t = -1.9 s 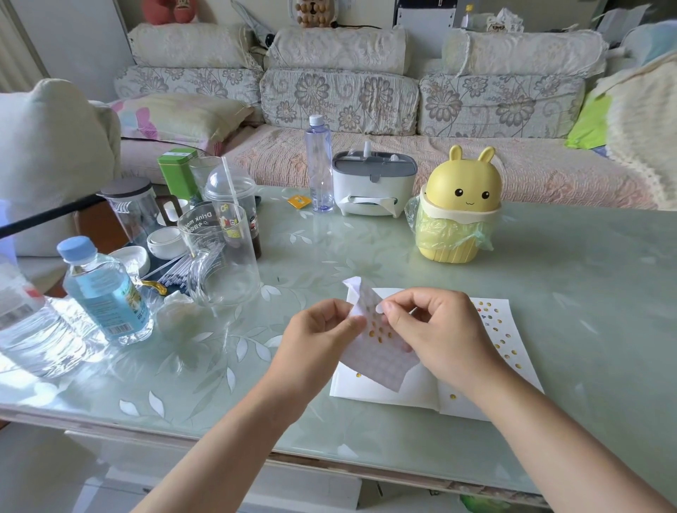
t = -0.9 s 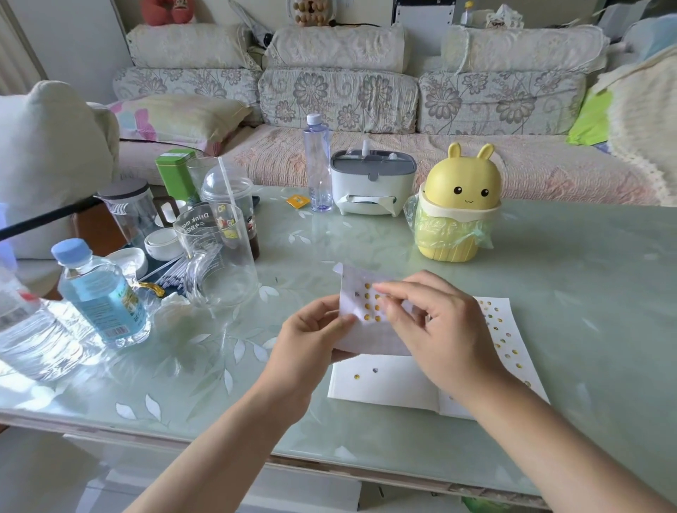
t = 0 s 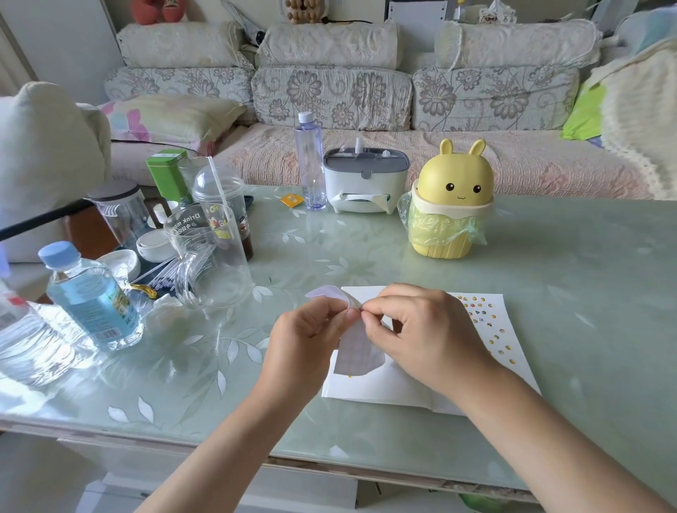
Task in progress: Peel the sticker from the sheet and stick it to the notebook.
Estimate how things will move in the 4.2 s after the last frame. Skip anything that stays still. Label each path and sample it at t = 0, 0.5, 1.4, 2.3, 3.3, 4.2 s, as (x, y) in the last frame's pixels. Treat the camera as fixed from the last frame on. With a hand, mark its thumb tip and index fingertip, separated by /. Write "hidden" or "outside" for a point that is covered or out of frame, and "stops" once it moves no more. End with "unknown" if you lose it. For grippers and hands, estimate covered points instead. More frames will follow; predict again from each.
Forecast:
white sticker sheet: (355, 332) (360, 329) (322, 299) (345, 316) (315, 311) (323, 308)
left hand: (355, 308)/(358, 325) (339, 300)/(339, 320) (293, 297)/(308, 295) (349, 306)/(365, 309) (303, 294)/(310, 301) (318, 295)/(329, 294)
right hand: (367, 309)/(368, 324) (378, 290)/(374, 299) (355, 325)/(363, 340) (360, 301)/(362, 310) (382, 299)/(380, 307) (348, 294)/(340, 288)

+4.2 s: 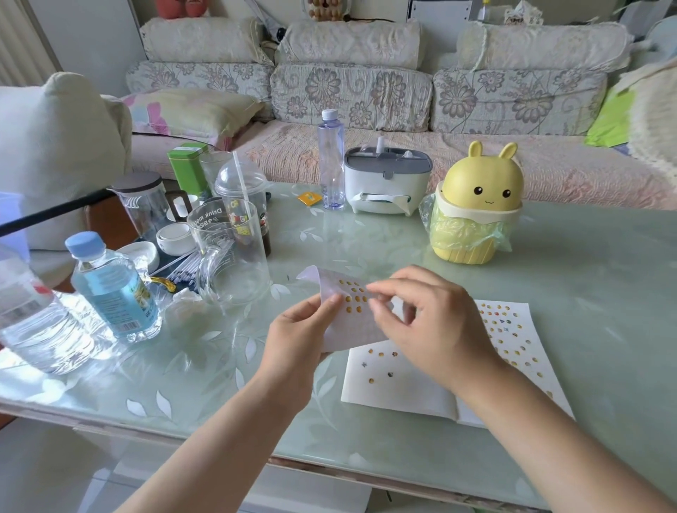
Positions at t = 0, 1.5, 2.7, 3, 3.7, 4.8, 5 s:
white sticker sheet: (349, 310) (331, 306) (353, 304) (354, 303) (332, 303) (385, 312) (383, 312)
left hand: (343, 296)/(354, 296) (322, 290)/(325, 296) (366, 308)/(359, 303) (364, 307)/(363, 301) (325, 300)/(330, 295) (388, 306)/(390, 300) (402, 319)/(394, 305)
right hand: (377, 297)/(368, 291) (397, 296)/(395, 305) (374, 297)/(370, 298) (375, 298)/(373, 306) (404, 317)/(406, 323) (409, 303)/(398, 300) (411, 308)/(403, 307)

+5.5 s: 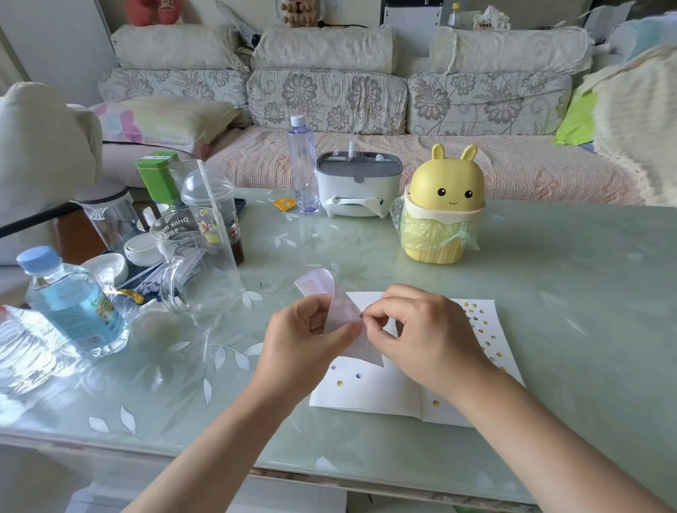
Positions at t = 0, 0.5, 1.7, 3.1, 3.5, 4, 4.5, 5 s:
white sticker sheet: (345, 317) (340, 338) (319, 359) (310, 366) (312, 364) (315, 366) (315, 364) (330, 344)
left hand: (351, 327)/(355, 314) (344, 328)/(344, 323) (320, 350)/(322, 331) (305, 371)/(310, 347) (306, 369)/(311, 343) (303, 352)/(302, 340) (301, 331)/(302, 303) (317, 315)/(313, 317)
right hand: (369, 317)/(370, 328) (353, 322)/(354, 327) (318, 334)/(320, 337) (320, 361)/(322, 369) (328, 371)/(322, 372) (360, 312)/(373, 328) (370, 314)/(363, 322) (351, 307)/(354, 305)

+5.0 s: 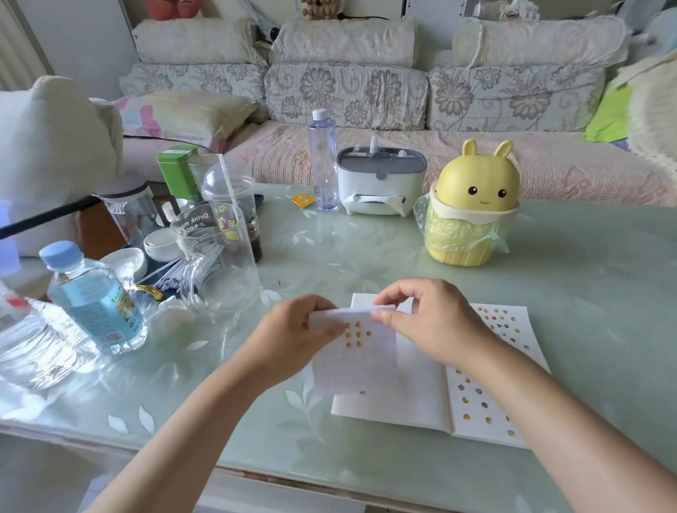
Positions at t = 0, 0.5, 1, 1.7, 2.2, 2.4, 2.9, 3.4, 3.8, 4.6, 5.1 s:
white sticker sheet: (354, 349) (380, 284) (377, 287) (371, 272) (373, 272) (377, 275) (396, 286) (388, 291) (397, 291) (362, 281) (386, 287)
left hand: (341, 319)/(337, 320) (362, 299)/(365, 300) (382, 295)/(373, 297) (357, 281)/(356, 281) (355, 288)/(347, 290) (358, 294)/(348, 284) (392, 308)/(403, 304) (395, 306)/(397, 307) (394, 308)/(398, 306) (345, 295)/(349, 293) (377, 307)/(388, 301)
right hand: (377, 311)/(381, 309) (376, 308)/(370, 297) (386, 296)/(381, 297) (424, 284)/(422, 292) (413, 367)/(423, 380) (407, 366)/(412, 372) (404, 291)/(394, 288) (397, 297)/(393, 302) (406, 297)/(408, 306) (403, 343)/(412, 350) (393, 299)/(387, 292)

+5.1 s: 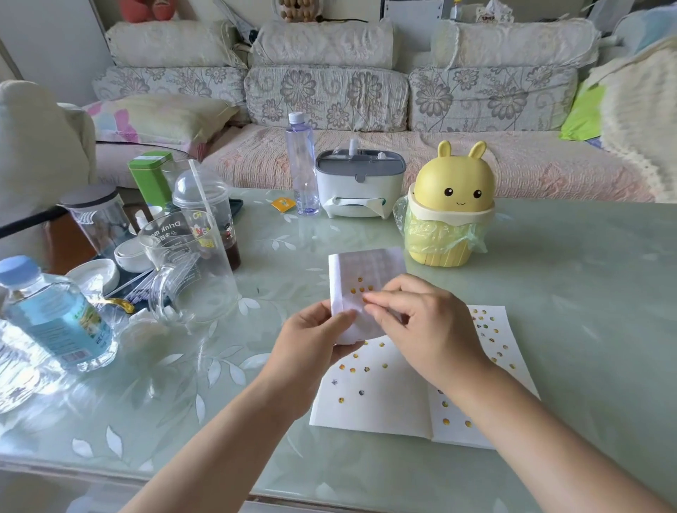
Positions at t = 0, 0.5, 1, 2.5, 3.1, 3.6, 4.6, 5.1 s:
white sticker sheet: (363, 293) (365, 303) (366, 306) (354, 312) (314, 290) (349, 297) (353, 308) (323, 287)
left hand: (354, 314)/(365, 308) (374, 320)/(371, 311) (374, 319)/(373, 313) (339, 321)/(341, 316) (303, 301)/(302, 299) (343, 312)/(344, 304) (341, 329)/(339, 316) (310, 305)/(317, 297)
right hand: (369, 305)/(364, 298) (378, 309)/(371, 312) (381, 309)/(382, 316) (370, 305)/(369, 313) (369, 357)/(377, 366) (366, 302)/(359, 295) (378, 297)/(375, 303) (380, 325)/(389, 336)

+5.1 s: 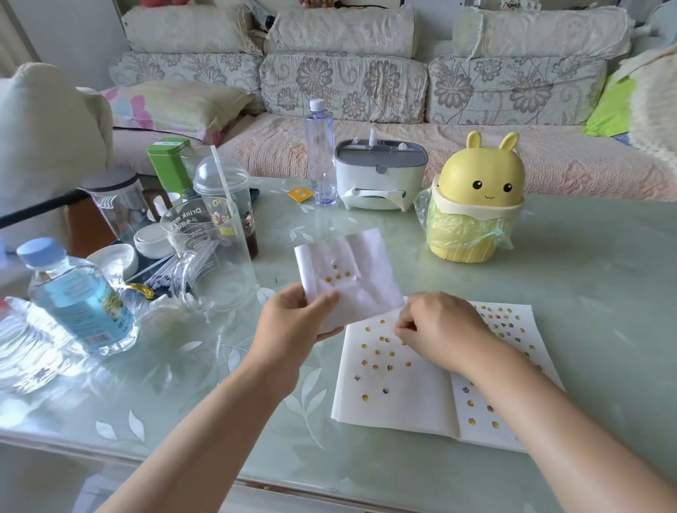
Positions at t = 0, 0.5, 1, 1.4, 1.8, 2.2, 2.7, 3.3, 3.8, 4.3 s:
white sticker sheet: (347, 279) (366, 294) (382, 303) (388, 315) (386, 312) (384, 323) (386, 321) (380, 302) (383, 302) (375, 285)
left hand: (333, 297)/(340, 289) (357, 305)/(357, 301) (383, 305)/(395, 304) (387, 308)/(397, 309) (386, 308)/(391, 313) (379, 311)/(390, 314) (381, 313)/(391, 312) (376, 296)/(392, 311) (379, 296)/(396, 308) (377, 289)/(394, 292)
right hand: (402, 320)/(411, 332) (379, 290)/(368, 281) (385, 291)/(381, 289) (394, 293)/(393, 305) (391, 296)/(387, 300) (394, 300)/(394, 311) (386, 297)/(386, 304) (389, 292)/(396, 299) (390, 287)/(394, 296) (390, 289)/(384, 299)

